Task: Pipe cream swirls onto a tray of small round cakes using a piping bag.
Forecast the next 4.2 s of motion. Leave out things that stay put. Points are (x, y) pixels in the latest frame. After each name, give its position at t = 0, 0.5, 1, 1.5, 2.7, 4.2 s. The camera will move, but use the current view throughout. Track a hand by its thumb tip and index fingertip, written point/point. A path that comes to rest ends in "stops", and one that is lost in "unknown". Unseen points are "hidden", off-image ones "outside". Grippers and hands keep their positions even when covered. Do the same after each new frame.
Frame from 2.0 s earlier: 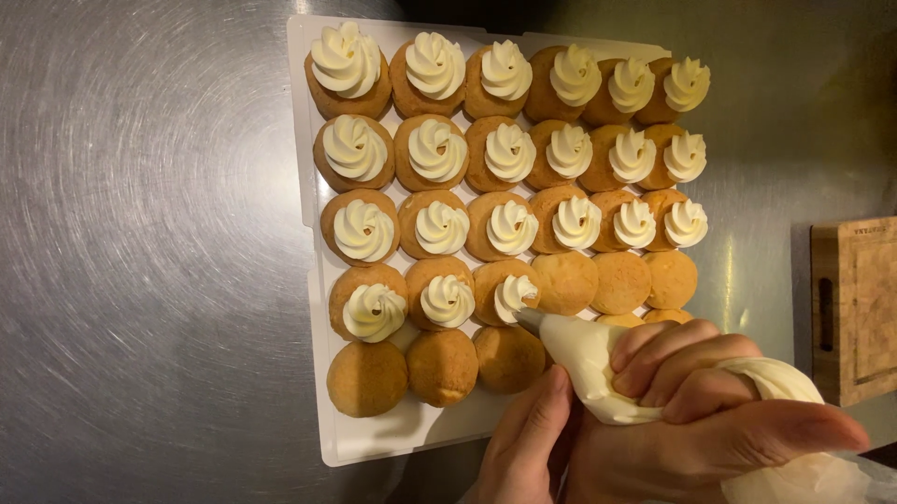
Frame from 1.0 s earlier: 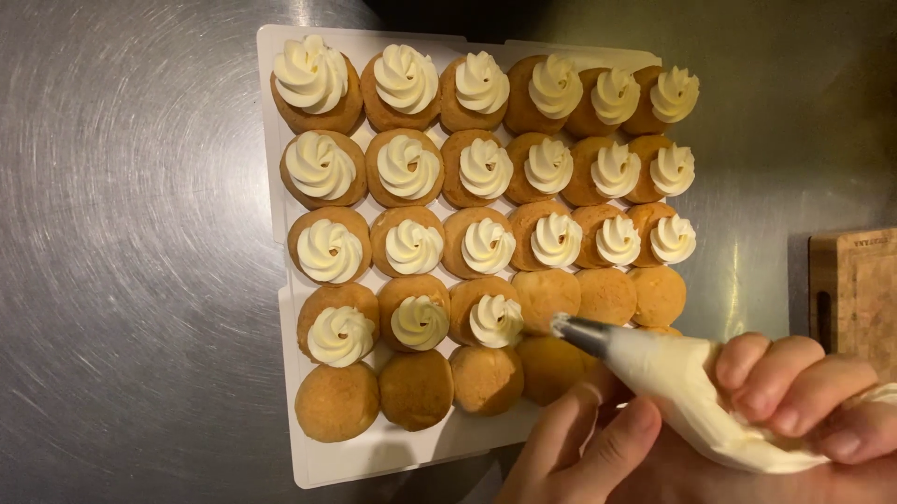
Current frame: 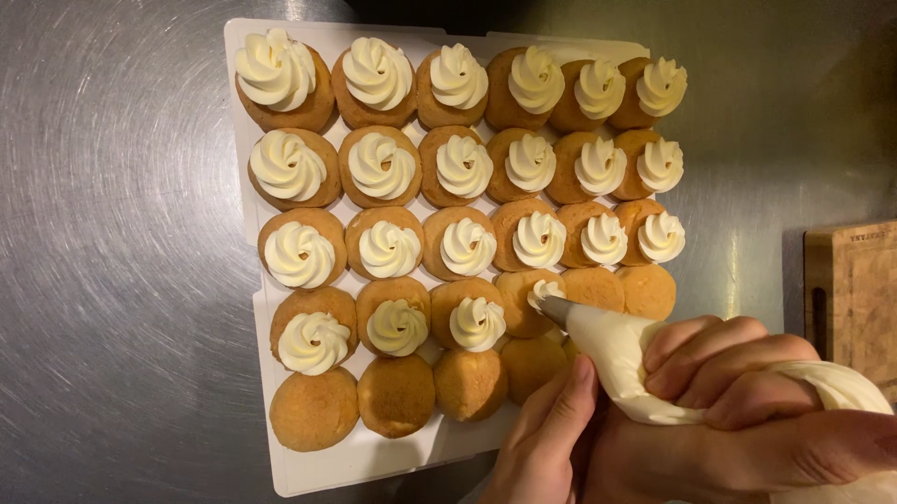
white piping bag with metal tip: (638, 367) (632, 379) (650, 369) (709, 367) (673, 360) (747, 355)
left hand: (580, 372)/(615, 363) (574, 389)/(604, 373) (592, 373)/(627, 360) (664, 385)/(686, 344) (617, 379)/(646, 360) (712, 373)/(751, 349)
right hand: outside/(735, 451) (878, 484)/(716, 461) outside/(737, 447) outside/(858, 400) outside/(762, 422) (873, 414)/(884, 382)

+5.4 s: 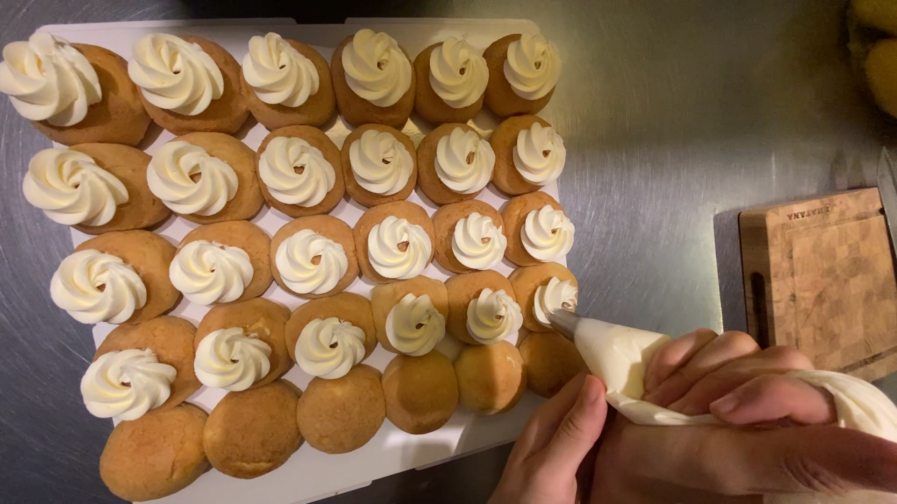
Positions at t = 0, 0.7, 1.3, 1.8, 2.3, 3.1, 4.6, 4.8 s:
white piping bag with metal tip: (639, 372) (667, 364) outside hidden hidden hidden (685, 339) (668, 342)
left hand: (597, 392)/(650, 380) (618, 379)/(668, 371) unknown
right hand: (876, 493)/(730, 432) (812, 406)/(767, 404) (611, 440)/(714, 316) unknown

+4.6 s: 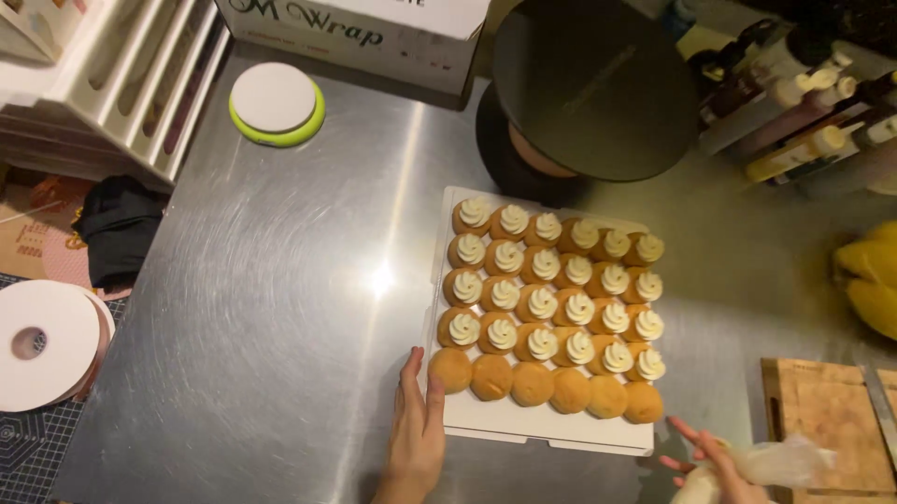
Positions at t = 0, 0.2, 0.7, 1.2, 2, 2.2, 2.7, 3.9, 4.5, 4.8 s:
white piping bag with metal tip: (722, 473) (709, 469) (693, 443) (554, 426) (361, 477) hidden hidden hidden hidden hidden
white tray of small round cakes: (548, 318) (548, 318) (538, 330) (360, 316) (174, 318) stops
left hand: (434, 379)/(417, 352) (435, 381)/(430, 356) (393, 401)/(386, 364) (164, 495)/(195, 431) unknown
right hand: (708, 437)/(695, 455) (688, 435)/(666, 434) (642, 428)/(620, 416) (542, 384)/(525, 383) (360, 361)/(360, 409) unknown

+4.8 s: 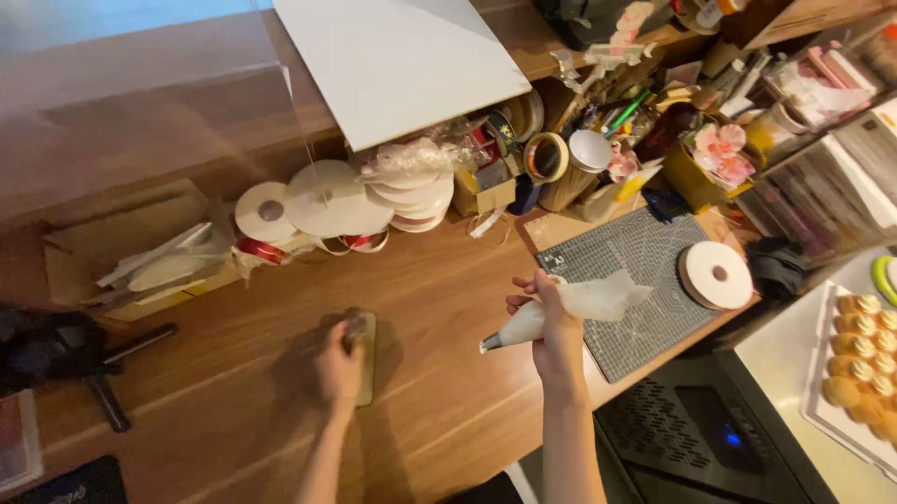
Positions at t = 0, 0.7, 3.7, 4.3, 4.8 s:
white piping bag with metal tip: (547, 311) (530, 299) (534, 324) (565, 333) (559, 330)
gray smartphone: (359, 358) (306, 341) stops
left hand: (358, 348)/(348, 324) (334, 219)/(339, 236) unknown
right hand: (542, 275)/(535, 288) (521, 264)/(515, 269) (547, 279)/(538, 282) (602, 298)/(580, 309) (587, 299)/(568, 310)

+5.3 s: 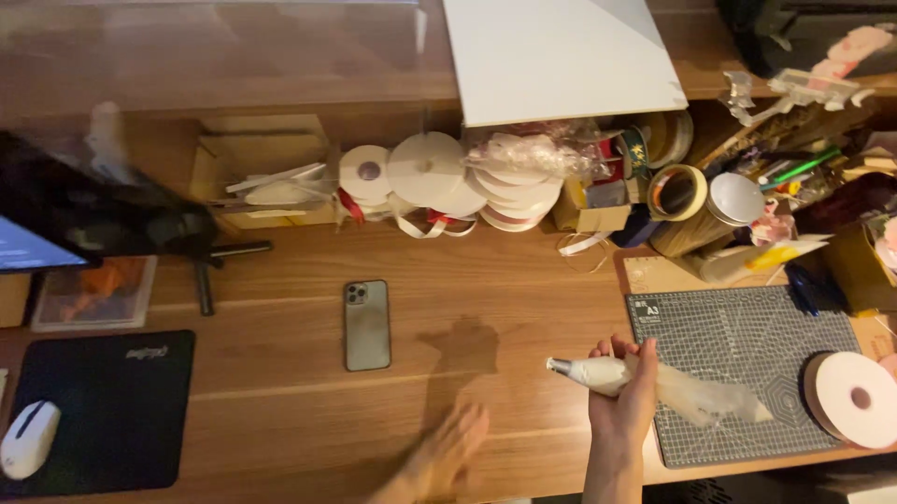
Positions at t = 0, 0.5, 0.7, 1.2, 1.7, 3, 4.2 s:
white piping bag with metal tip: (619, 377) (585, 377) (583, 387) (561, 397) (620, 403) (595, 357) (644, 336)
left hand: (481, 470)/(486, 420) outside (311, 467)/(310, 466) (394, 406)/(376, 384) (372, 401)/(357, 383) (396, 360)/(380, 335) (514, 330)/(518, 308)
right hand: (653, 341)/(634, 350) (613, 337)/(593, 349) (612, 346)/(594, 360) (585, 356)/(570, 366) (645, 365)/(633, 374) (618, 315)/(611, 325) (661, 291)/(642, 292)

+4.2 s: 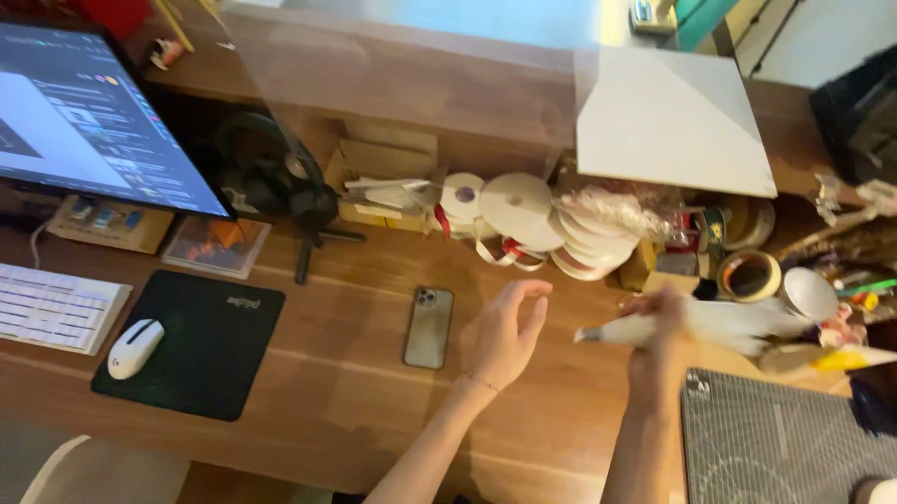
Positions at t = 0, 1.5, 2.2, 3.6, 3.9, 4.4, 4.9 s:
white piping bag with metal tip: (652, 329) (573, 290) (558, 314) (624, 344) (672, 365) (665, 369) (679, 374)
left hand: (543, 304)/(546, 289) (460, 259)/(465, 248) (552, 342)/(556, 279) (601, 366)/(603, 325) (638, 380)/(643, 341) (530, 325)/(530, 310) (545, 336)/(548, 326)
right hand: (662, 290)/(648, 292) (573, 252)/(568, 262) (550, 278)/(532, 256) (623, 310)/(608, 311) (693, 329)/(667, 340) (684, 333)/(666, 352) (698, 338)/(689, 343)

